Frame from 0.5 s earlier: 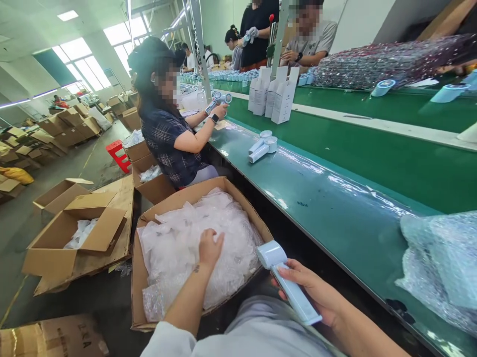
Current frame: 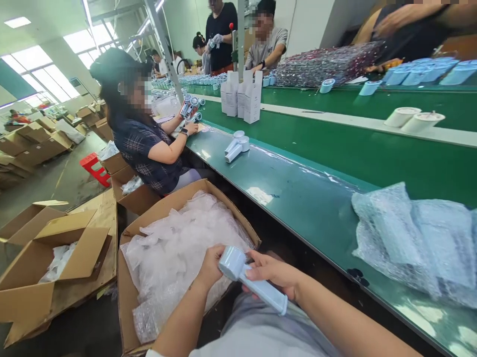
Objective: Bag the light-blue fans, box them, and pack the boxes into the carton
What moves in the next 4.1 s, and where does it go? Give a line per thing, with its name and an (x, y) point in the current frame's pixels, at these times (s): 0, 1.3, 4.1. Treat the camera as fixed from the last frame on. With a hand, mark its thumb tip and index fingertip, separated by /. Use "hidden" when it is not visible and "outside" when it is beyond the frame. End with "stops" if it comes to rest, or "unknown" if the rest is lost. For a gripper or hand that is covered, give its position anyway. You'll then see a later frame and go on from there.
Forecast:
light-blue handheld fan: (250, 279) outside hidden
left hand: (236, 256)/(237, 261) outside unknown
right hand: (249, 276)/(241, 254) outside unknown

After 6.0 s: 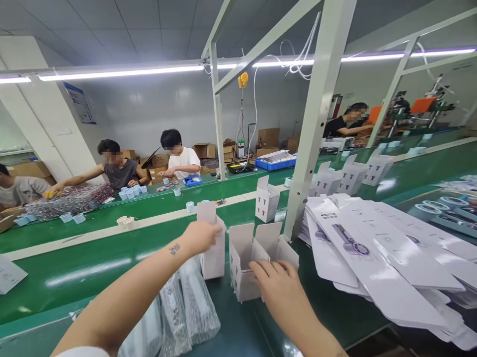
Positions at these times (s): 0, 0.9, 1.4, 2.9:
bagged light-blue fan: (198, 303) (196, 293) (200, 251) hidden
white product box: (212, 248) (239, 207) stops
white product box: (245, 268) (238, 259) (240, 263) (205, 215)
white product box: (277, 258) (269, 254) (267, 264) (271, 263)
left hand: (212, 241)/(216, 237) (195, 318)/(217, 326) (186, 238)/(197, 229) (205, 222)/(203, 218)
right hand: (268, 279)/(250, 267) (265, 272)/(245, 264) (257, 260)/(246, 243) (270, 259)/(259, 239)

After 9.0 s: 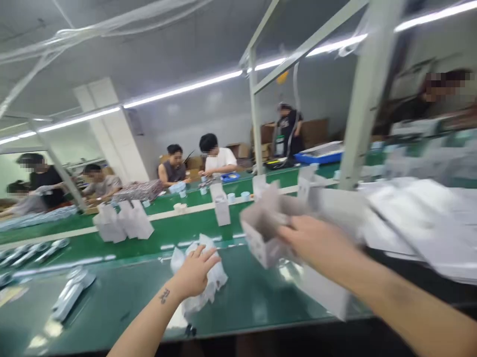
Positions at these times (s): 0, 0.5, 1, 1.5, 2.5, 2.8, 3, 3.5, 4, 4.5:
bagged light-blue fan: (213, 268) (220, 259) (221, 213) (239, 220) (252, 228) (254, 232) (255, 235) (258, 242) (255, 247) (245, 243)
white product box: (262, 233) (241, 239) (244, 244) (246, 246) (250, 253) (252, 252) (253, 250) (249, 251) (249, 255) (243, 249)
white product box: (294, 218) (264, 238) (265, 229) (268, 229) (268, 220) (274, 225) (279, 231) (269, 224) (269, 226) (274, 238)
white product box: (328, 273) (285, 274) (283, 275) (286, 278) (295, 263) (301, 261) (304, 265) (294, 269) (293, 271) (304, 266)
left hand: (210, 272)/(225, 259) (222, 274)/(231, 275) (210, 212)/(204, 195) (232, 211)/(247, 208) (256, 235)/(254, 226) (263, 249)/(257, 246) (257, 266)/(258, 249) (241, 251)/(259, 242) (255, 264)/(253, 242) (245, 256)/(236, 246)
right hand: (286, 240)/(282, 241) (251, 243)/(257, 245) (251, 243)/(254, 246) (251, 243)/(255, 242) (256, 253)/(260, 235) (265, 250)/(267, 234) (281, 241)/(270, 231) (265, 250)/(256, 218) (258, 257)/(257, 235) (277, 243)/(265, 219)

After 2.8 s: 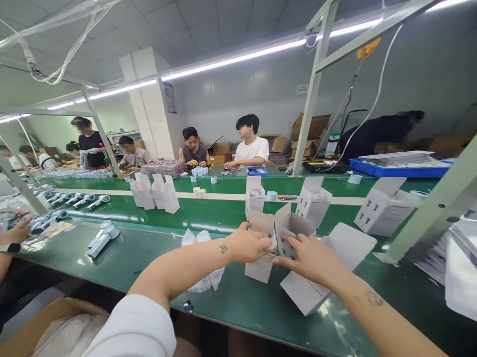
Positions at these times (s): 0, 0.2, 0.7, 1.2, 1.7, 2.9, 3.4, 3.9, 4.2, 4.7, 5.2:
bagged light-blue fan: (267, 236) (267, 239) (269, 247) (265, 251) (254, 244) hidden hidden hidden hidden hidden hidden
bagged light-blue fan: (212, 276) (212, 276) (212, 276) (212, 276) (212, 276) (208, 252) (190, 218) (166, 175) (186, 183) (197, 187) (198, 188)
white product box: (260, 256) (262, 253) (256, 251) (256, 254) (250, 248) (224, 190) stops
white product box: (292, 232) (296, 239) (287, 230) (285, 232) (288, 246) (301, 246) hidden hidden hidden hidden hidden
white product box: (317, 279) (319, 284) (307, 287) (305, 288) (320, 285) hidden hidden hidden hidden hidden hidden
white product box: (171, 195) (171, 195) (171, 195) (171, 195) (171, 195) (171, 195) (171, 195) (183, 199) (190, 202) (197, 202) (202, 192)
left hand: (274, 256)/(267, 250) (262, 271)/(267, 254) (248, 252)/(271, 246) (262, 269)/(263, 246) (251, 258)/(244, 245) (209, 270)/(232, 273) (199, 239)/(206, 235) (165, 178)/(162, 175) (186, 186)/(191, 184) (196, 195)/(200, 190) (205, 226)/(210, 222)
right hand: (275, 256)/(282, 240) (297, 251)/(286, 238) (276, 257)/(272, 221) (266, 262)/(269, 239) (291, 252)/(282, 224) unknown

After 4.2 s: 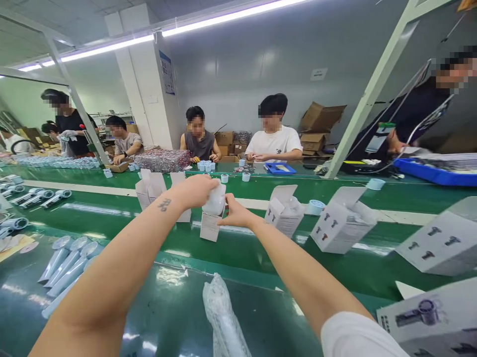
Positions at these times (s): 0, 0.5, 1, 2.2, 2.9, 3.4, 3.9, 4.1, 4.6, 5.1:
bagged light-blue fan: (214, 198) (225, 200) (238, 210) (238, 210) (238, 210) hidden hidden hidden hidden hidden
bagged light-blue fan: (223, 317) (223, 317) (223, 317) (181, 178) (203, 187) (195, 188) (201, 206) stops
white product box: (211, 222) (222, 223) (228, 204) (246, 210) stops
white product box: (181, 198) (181, 198) (181, 198) (194, 214) (194, 221) (193, 222) (200, 216) (202, 213) (215, 206) (215, 206)
light-blue handheld fan: (77, 288) (77, 288) (77, 288) hidden hidden hidden hidden hidden (90, 286) outside
left hand: (204, 196)/(211, 192) (217, 208)/(222, 199) (242, 274)/(249, 263) (177, 177)/(170, 164) (195, 195)/(201, 181) (186, 205)/(186, 201) (188, 199)/(179, 175) (140, 225)/(137, 214) (90, 308)/(80, 311) unknown
right hand: (217, 225)/(221, 203) (225, 221)/(224, 200) (236, 220)/(233, 201) (191, 206)/(195, 190) (190, 204)/(191, 194) (192, 193)/(195, 196) (201, 212)/(202, 196) (201, 210)/(201, 195) (122, 301)/(131, 298) outside

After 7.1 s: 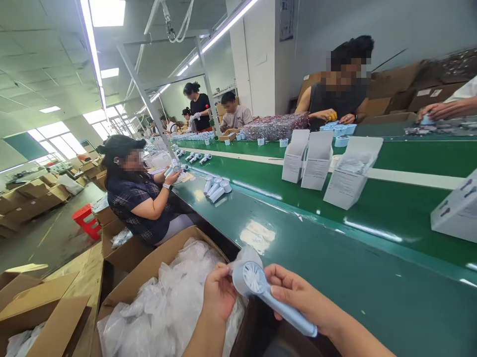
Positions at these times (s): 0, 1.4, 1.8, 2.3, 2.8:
light-blue handheld fan: (272, 295) (309, 210) (344, 196) (336, 136) (334, 135)
clear bubble bag: (243, 268) (304, 205) (341, 192) (334, 134) (331, 134)
left hand: (233, 267)/(227, 273) (298, 210)/(273, 183) (322, 168)/(320, 169) (335, 128)/(320, 118) (325, 129)/(315, 122)
right hand: (271, 286)/(262, 278) (307, 193)/(304, 190) (345, 161)/(350, 164) (369, 122)/(360, 125) (362, 131)/(346, 130)

